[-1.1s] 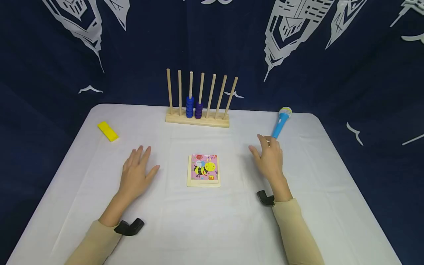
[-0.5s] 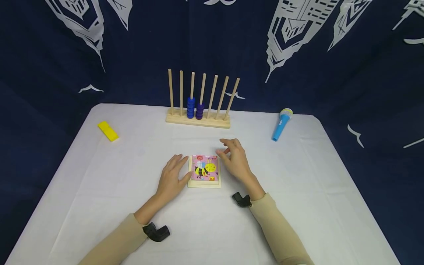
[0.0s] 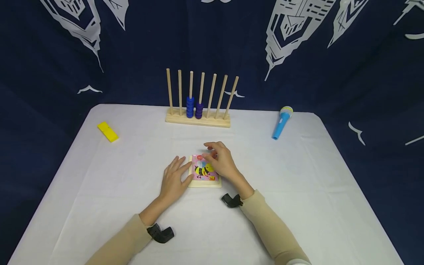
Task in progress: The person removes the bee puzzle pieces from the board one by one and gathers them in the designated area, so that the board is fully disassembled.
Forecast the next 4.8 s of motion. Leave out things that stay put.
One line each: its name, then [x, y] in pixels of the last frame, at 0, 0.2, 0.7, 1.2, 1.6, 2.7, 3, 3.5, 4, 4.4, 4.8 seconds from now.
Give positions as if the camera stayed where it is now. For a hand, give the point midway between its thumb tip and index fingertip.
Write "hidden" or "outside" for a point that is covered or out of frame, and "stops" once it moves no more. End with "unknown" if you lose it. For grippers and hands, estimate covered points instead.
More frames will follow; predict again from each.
pink corner puzzle piece with red patch: [197, 159] [197, 159] [197, 158] [197, 158] [196, 158] [222, 143] [240, 145] stops
right hand: [209, 150] [207, 151] [203, 156] [202, 158] [202, 159] [228, 142] [246, 143] [247, 147] [248, 146] [253, 140] [241, 143]

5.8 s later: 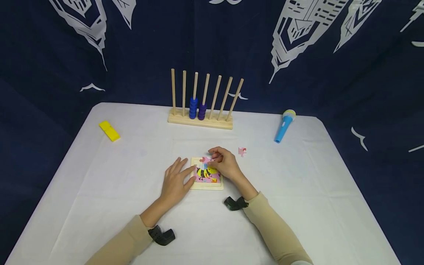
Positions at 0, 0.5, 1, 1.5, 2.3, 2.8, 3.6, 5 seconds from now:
pink edge puzzle piece with red tab: [207, 160] [207, 160] [207, 160] [207, 160] [208, 157] [250, 146] [253, 152] [254, 152]
right hand: [213, 158] [212, 161] [212, 162] [212, 161] [217, 155] [259, 144] [262, 150] [222, 155]

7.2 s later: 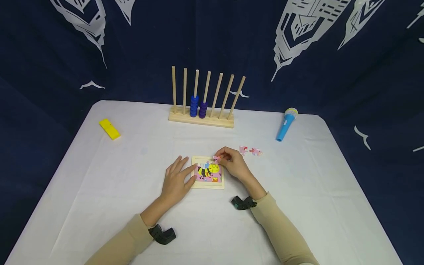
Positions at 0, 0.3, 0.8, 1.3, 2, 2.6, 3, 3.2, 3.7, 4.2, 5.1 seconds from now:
pink corner puzzle piece with yellow tab: [217, 158] [229, 154] [268, 151] stops
right hand: [222, 158] [235, 151] [273, 147] [273, 149] [251, 148] [211, 161] [204, 163] [204, 164] [203, 165] [204, 167] [206, 164]

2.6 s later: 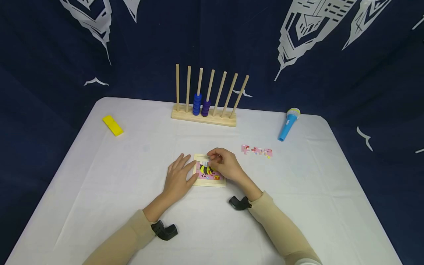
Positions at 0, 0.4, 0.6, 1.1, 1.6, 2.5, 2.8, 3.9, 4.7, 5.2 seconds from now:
puzzle piece with bee tail: [201, 166] [201, 166] [201, 166] [201, 165] [202, 165] [202, 165] [216, 158] [247, 158] stops
right hand: [213, 159] [207, 162] [206, 163] [206, 163] [207, 165] [209, 162] [223, 155] [254, 155] [244, 155] [223, 161]

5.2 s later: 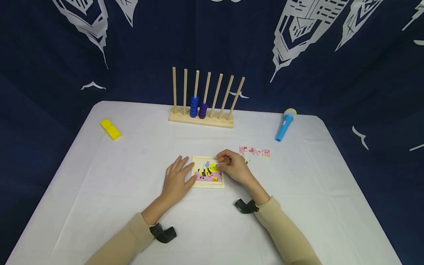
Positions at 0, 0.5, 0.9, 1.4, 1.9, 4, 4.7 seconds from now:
right hand: [221, 162] [212, 165] stops

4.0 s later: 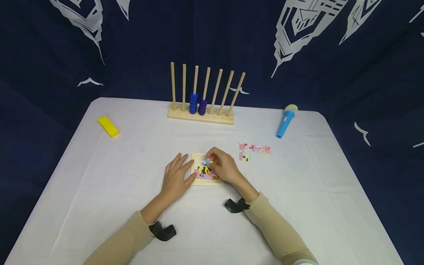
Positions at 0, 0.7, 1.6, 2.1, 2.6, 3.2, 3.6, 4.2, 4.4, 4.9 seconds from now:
puzzle piece with blue wing and stripes: [209, 163] [208, 163] [254, 152] [257, 158] stops
right hand: [211, 162] [211, 162] [258, 148] [262, 155] [260, 151] [234, 152] [221, 160] [219, 162] stops

